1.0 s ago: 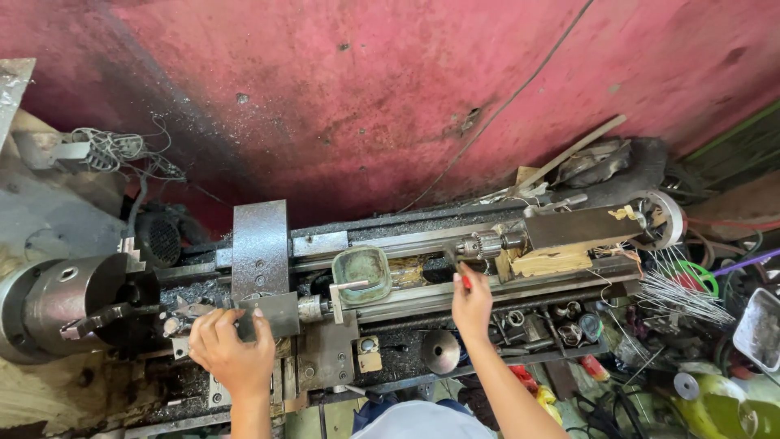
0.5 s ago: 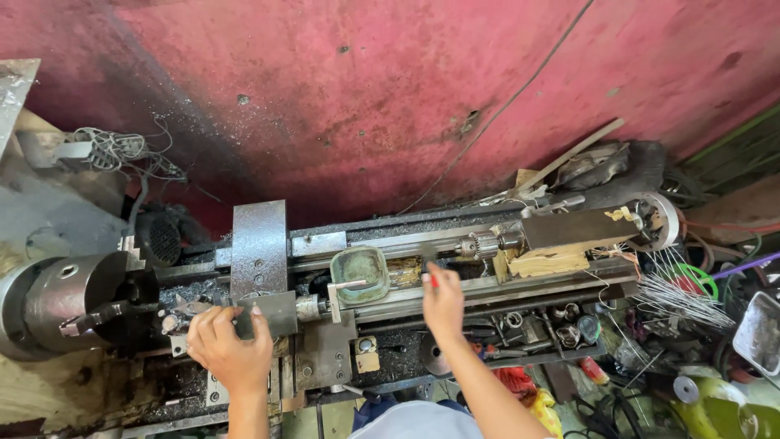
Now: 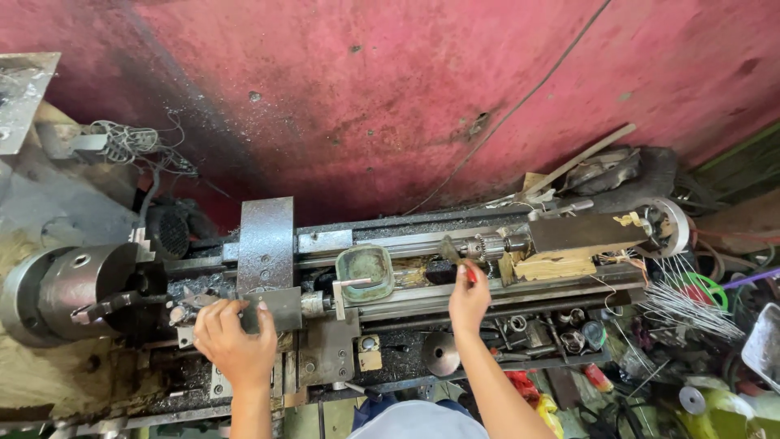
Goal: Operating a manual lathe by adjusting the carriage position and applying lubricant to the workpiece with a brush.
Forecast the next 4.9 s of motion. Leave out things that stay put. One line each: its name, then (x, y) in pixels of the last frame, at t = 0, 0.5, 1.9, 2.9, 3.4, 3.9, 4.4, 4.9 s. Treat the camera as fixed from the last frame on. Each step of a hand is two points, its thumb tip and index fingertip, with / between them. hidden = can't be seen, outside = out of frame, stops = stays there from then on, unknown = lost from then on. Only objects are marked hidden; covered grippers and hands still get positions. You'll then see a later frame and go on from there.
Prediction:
small paintbrush with red handle: (461, 262) (448, 269) (437, 266) (433, 276) (429, 271) (504, 270) (443, 295) (433, 299)
right hand: (462, 268)/(465, 261) (451, 275)/(455, 266) (439, 274)/(444, 261) (428, 284)/(432, 273) (430, 277)/(434, 264) (500, 273)/(499, 266) (439, 310)/(440, 299) (439, 296)/(439, 292)

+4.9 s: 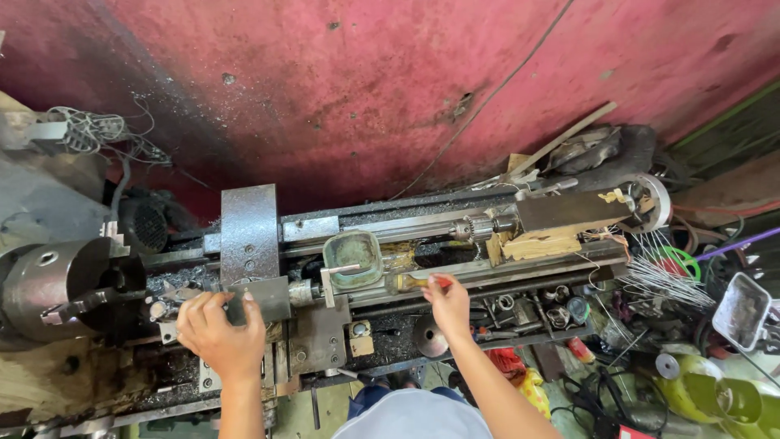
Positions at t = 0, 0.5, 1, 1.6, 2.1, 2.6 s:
small paintbrush with red handle: (423, 283) (503, 275) (418, 286) (463, 279) (471, 280) (422, 284)
right hand: (428, 280)/(428, 276) (507, 283)/(513, 275) (418, 292)/(419, 284) (471, 279)/(472, 276) (465, 293)/(469, 286) (426, 283)/(426, 279)

